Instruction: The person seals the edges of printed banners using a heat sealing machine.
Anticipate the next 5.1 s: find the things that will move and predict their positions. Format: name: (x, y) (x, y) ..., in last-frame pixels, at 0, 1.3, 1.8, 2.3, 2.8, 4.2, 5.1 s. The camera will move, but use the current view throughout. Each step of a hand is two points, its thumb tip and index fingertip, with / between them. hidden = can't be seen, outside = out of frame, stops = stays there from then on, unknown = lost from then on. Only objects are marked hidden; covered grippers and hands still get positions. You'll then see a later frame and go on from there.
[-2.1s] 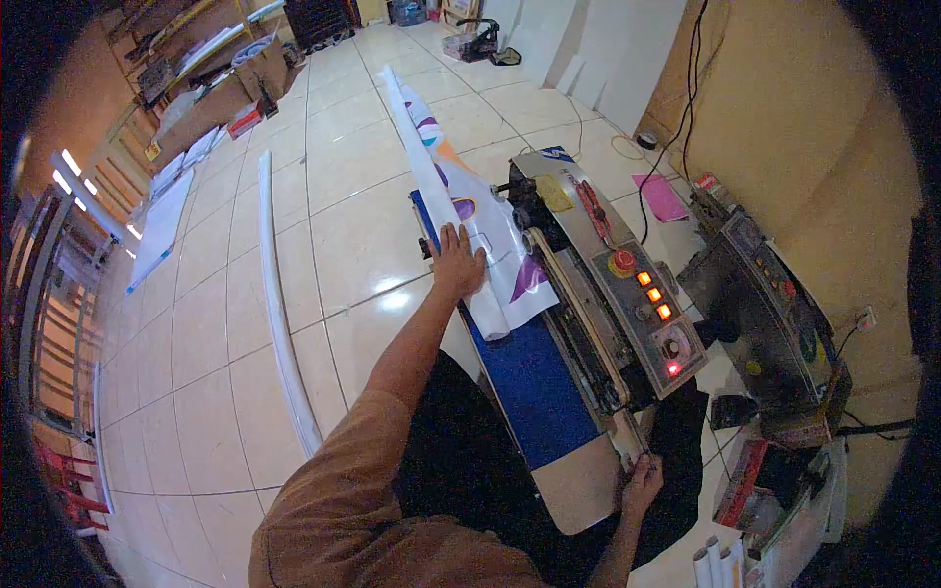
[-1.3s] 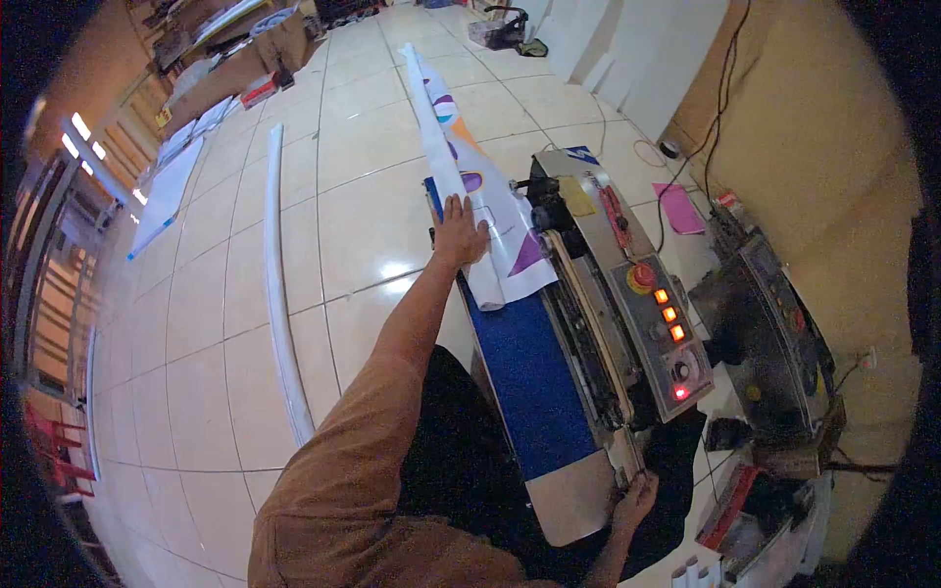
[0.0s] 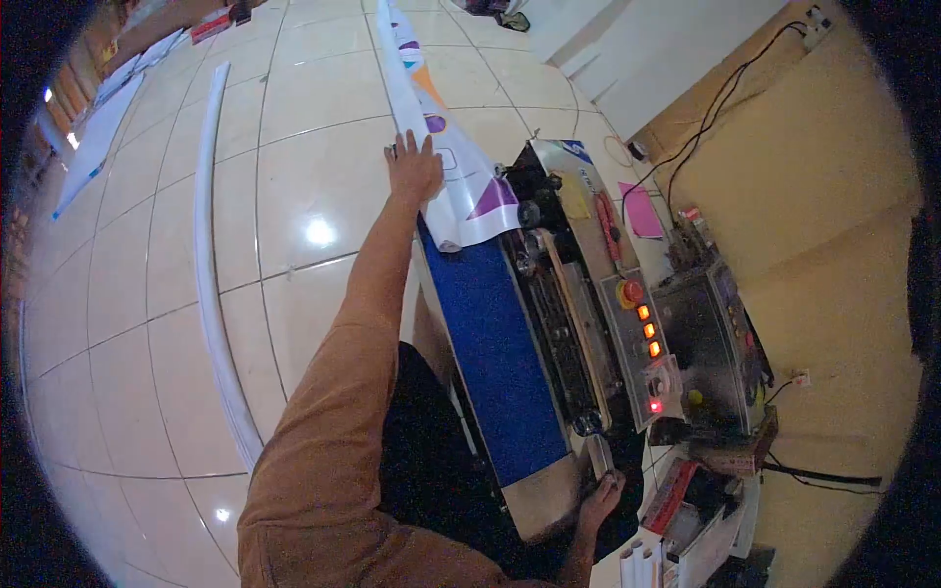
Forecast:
rolled white banner with purple, teal and orange print: (422, 118) (311, 191) (346, 186) (320, 214) (305, 264) (241, 468) (248, 501)
left hand: (438, 158)/(426, 136) (254, 304)/(244, 289) (301, 299)/(305, 272) (256, 331)/(258, 325) (274, 339)/(267, 337) (219, 442)/(195, 432) (239, 510)/(217, 495)

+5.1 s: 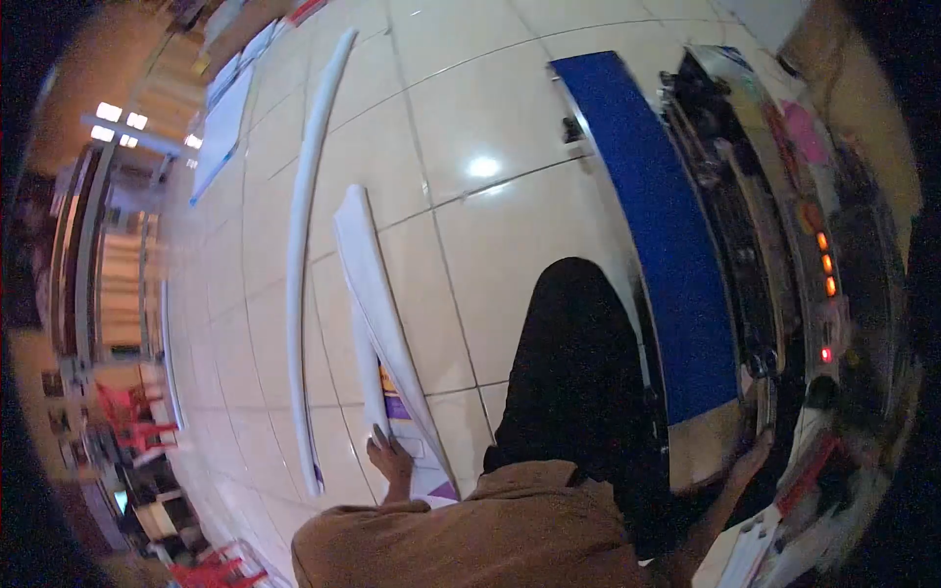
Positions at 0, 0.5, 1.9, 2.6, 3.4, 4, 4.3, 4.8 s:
rolled white banner with purple, teal and orange print: (403, 426) (402, 337) hidden hidden hidden (426, 264) stops
rolled white banner with orange, teal and purple print: hidden hidden outside outside (680, 587) (695, 569) (689, 543) (724, 565)
left hand: (392, 435)/(371, 421) (394, 239)/(381, 223) (602, 299)/(608, 269) (717, 495)/(722, 488) (715, 505)/(715, 497) (747, 435)/(740, 429) (741, 437)/(741, 431) (763, 456)/(772, 450)
right hand: (764, 436)/(766, 424) (743, 432)/(750, 420) (725, 547)/(738, 541) (715, 558)/(723, 556) (674, 586)/outside outside outside (733, 496)/(752, 483)

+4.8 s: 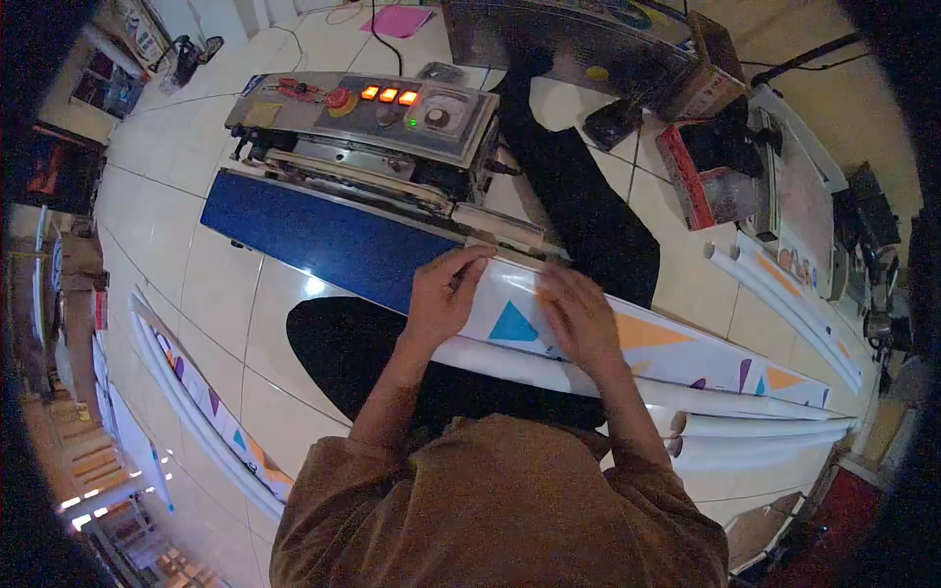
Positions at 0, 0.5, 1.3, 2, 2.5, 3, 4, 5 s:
rolled white banner with orange, teal and purple print: (635, 356) (631, 359) (648, 340) (640, 332) (656, 341) (650, 335) (628, 330) (597, 318)
left hand: (483, 261)/(488, 246) (480, 281)/(476, 267) (510, 248)/(507, 244) (507, 243)/(504, 240) (504, 246)/(502, 242) (509, 243)/(506, 239) (469, 234)/(459, 233) (517, 296)/(502, 261)
right hand: (546, 307)/(551, 276) (525, 300)/(528, 283) (644, 311)/(646, 302) (624, 295)/(622, 289) (570, 275)/(570, 268) (626, 294)/(627, 289) (610, 270)/(612, 280) (550, 240)/(553, 240)

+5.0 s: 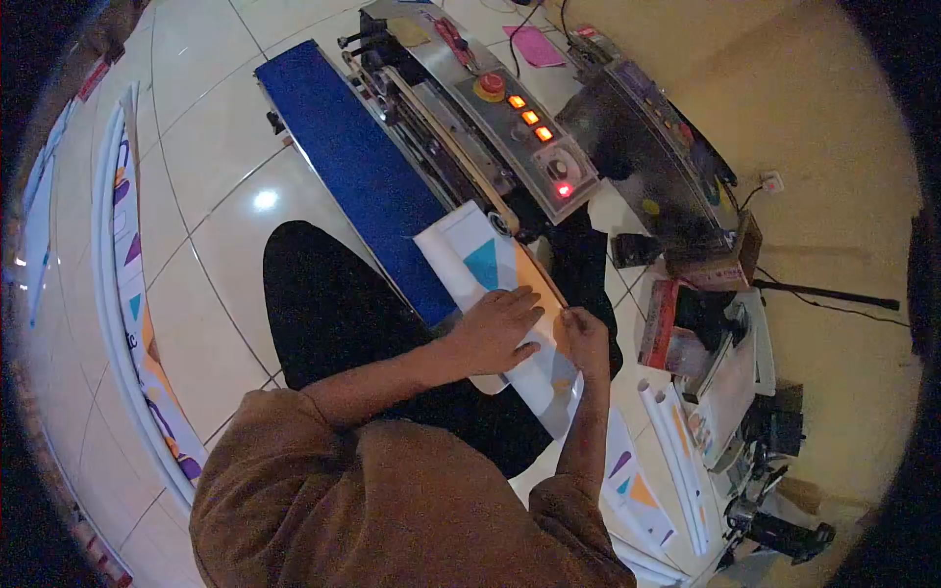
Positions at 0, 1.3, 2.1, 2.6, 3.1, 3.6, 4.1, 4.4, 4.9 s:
rolled white banner with orange, teal and purple print: (576, 394) (572, 394) (570, 394) (562, 382) (552, 373) (543, 362) (535, 353) (529, 346) (514, 329)
left hand: (537, 347)/(540, 313) (509, 325)/(524, 284) (542, 340)/(548, 292) (543, 363)/(550, 326) (530, 367)/(542, 341) (533, 363)/(542, 336) (530, 352)/(541, 326) stops
right hand: (565, 314)/(562, 315) (600, 374)/(599, 371) (601, 388)/(599, 384) (599, 383)/(595, 382) (599, 382)/(596, 383) (599, 382)/(596, 386) (601, 381)/(596, 386) stops

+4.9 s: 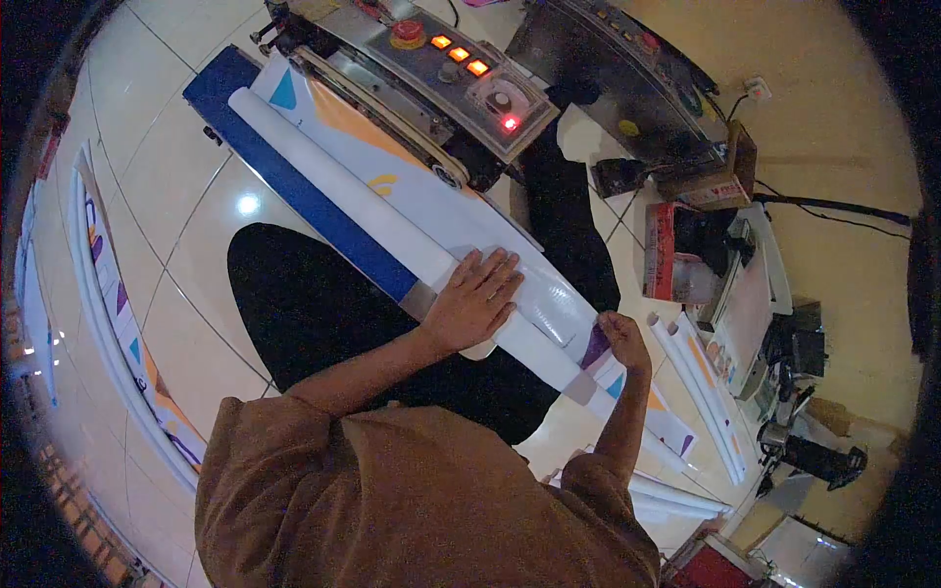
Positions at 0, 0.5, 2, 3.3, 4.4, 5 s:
rolled white banner with orange, teal and purple print: (493, 285) (471, 267) (445, 246) (432, 234) (440, 224) (431, 221)
left hand: (511, 308)/(515, 277) (510, 308)/(517, 275) (521, 286)/(516, 237) (521, 311)/(523, 280) (510, 317)/(517, 298) (506, 317)/(515, 296)

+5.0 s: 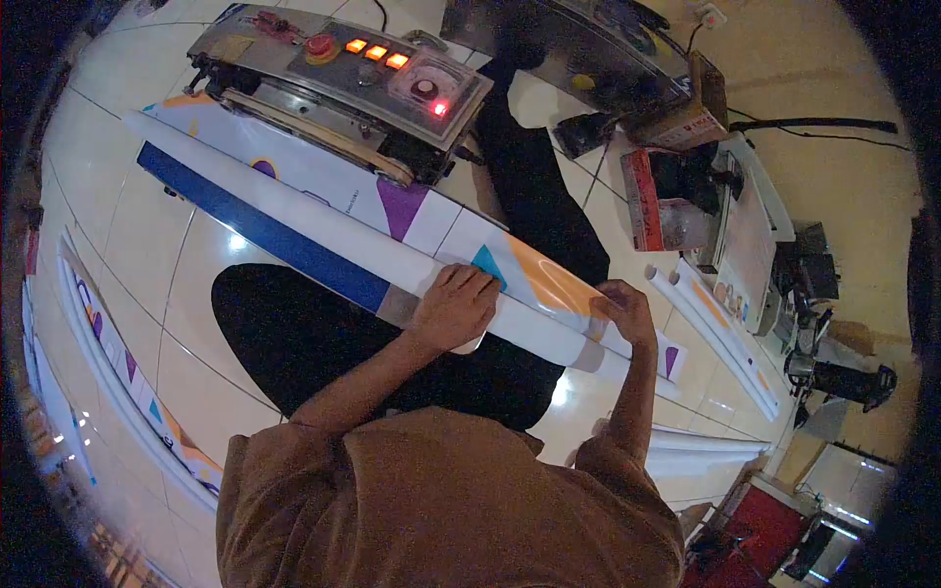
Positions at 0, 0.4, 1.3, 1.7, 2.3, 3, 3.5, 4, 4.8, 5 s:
rolled white banner with orange, teal and purple print: (400, 228) (393, 222) (376, 211) (362, 204) (349, 197) (341, 191) (332, 186) (322, 179) (314, 178) (310, 176)
left hand: (491, 307)/(495, 284) (497, 307)/(500, 289) (515, 328)/(525, 298) stops

